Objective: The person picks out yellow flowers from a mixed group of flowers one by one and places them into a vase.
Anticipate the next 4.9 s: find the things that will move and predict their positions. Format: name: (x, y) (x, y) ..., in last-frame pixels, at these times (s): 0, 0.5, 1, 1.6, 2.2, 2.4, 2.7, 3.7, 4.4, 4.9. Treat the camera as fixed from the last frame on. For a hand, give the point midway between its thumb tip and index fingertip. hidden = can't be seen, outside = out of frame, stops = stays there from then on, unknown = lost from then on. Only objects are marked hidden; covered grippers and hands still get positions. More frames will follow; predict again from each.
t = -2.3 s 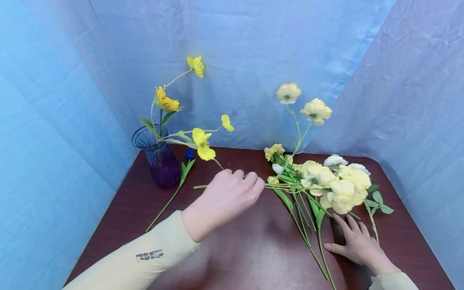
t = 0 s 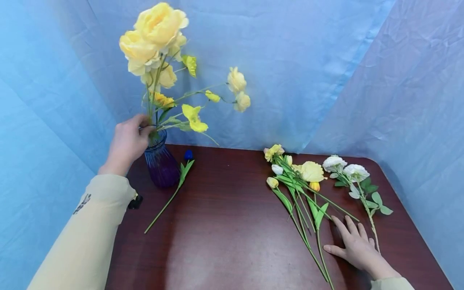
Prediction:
yellow peony branch: (156, 72) (141, 90) (147, 114) (142, 126) stops
pale yellow tulip: (294, 217) (294, 217) (294, 217) (294, 217) (290, 219) (278, 220) (265, 220) (265, 220) (238, 209) (236, 206)
left hand: (154, 124) (148, 130) (150, 133) (142, 138) (160, 166) (183, 180) (216, 198) (262, 244) (231, 225) (231, 210)

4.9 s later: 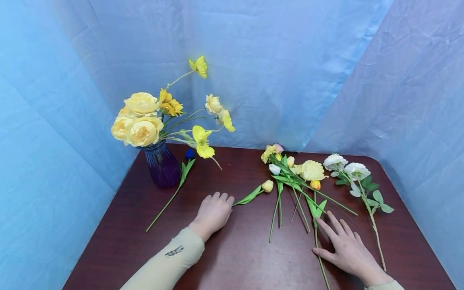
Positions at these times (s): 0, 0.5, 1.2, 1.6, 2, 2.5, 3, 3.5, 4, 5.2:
pale yellow tulip: (236, 204) (239, 203) (225, 196) (210, 180) (213, 178) (194, 156) (171, 145) (152, 134) (145, 132) (145, 132)
left hand: (232, 207) (236, 202) (221, 193) (208, 176) (210, 172) (188, 152) (164, 143) (153, 138) (150, 141) (208, 209)

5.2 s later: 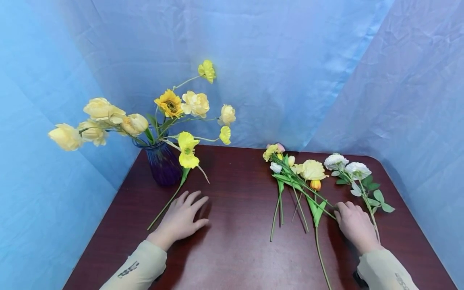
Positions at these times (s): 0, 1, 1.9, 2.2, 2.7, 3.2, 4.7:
yellow carnation: (286, 168) (284, 181) (261, 189) (261, 189) (260, 192) (251, 192) (236, 189)
right hand: (336, 211) (310, 211) (281, 226) (297, 220) (305, 228) stops

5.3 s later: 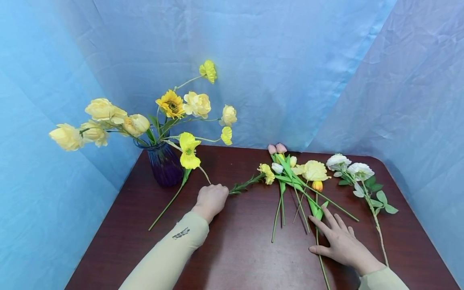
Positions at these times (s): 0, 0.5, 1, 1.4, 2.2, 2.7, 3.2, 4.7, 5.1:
yellow carnation: (238, 189) (238, 182) (237, 180) (238, 172) (227, 137) (211, 111) (198, 89) (186, 115) (187, 113)
left hand: (223, 195) (216, 182) (206, 175) (205, 167) (201, 147) (192, 131) (186, 118) (167, 143) (194, 171)

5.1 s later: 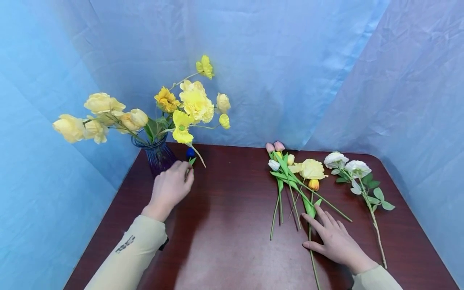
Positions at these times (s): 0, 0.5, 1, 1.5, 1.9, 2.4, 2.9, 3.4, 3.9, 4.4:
pink tulip: (289, 180) (289, 180) (287, 180) (264, 184) (242, 198) (241, 202) (228, 203) (216, 203) (199, 194) (177, 192)
white tulip: (300, 192) (300, 192) (300, 192) (300, 192) (300, 192) (300, 192) (300, 192) (300, 191) (329, 180) (361, 193)
left hand: (193, 170) (218, 202) unknown
right hand: (304, 227) (304, 211) (296, 214) (276, 219) (257, 233) (283, 212) (325, 201) (329, 208) (340, 204) (363, 220)

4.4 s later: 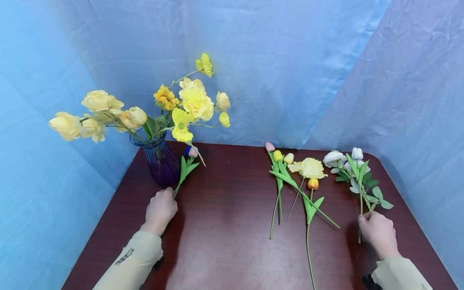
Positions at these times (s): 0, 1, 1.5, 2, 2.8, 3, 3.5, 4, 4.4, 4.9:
orange-yellow tulip: (308, 226) (308, 226) (308, 225) (284, 221) (276, 208) stops
bright yellow tulip: (279, 191) (279, 191) (279, 191) (271, 192) (254, 186) (249, 186) (247, 185) (246, 184) (235, 180) (212, 174)
left hand: (172, 201) (229, 206) (270, 226) (260, 226) (231, 213) (224, 210) (233, 194) (240, 194) (229, 187) (205, 181)
right hand: (362, 219) (311, 234) (309, 231) (284, 225) (277, 224) (297, 220) (325, 218) (320, 231) stops

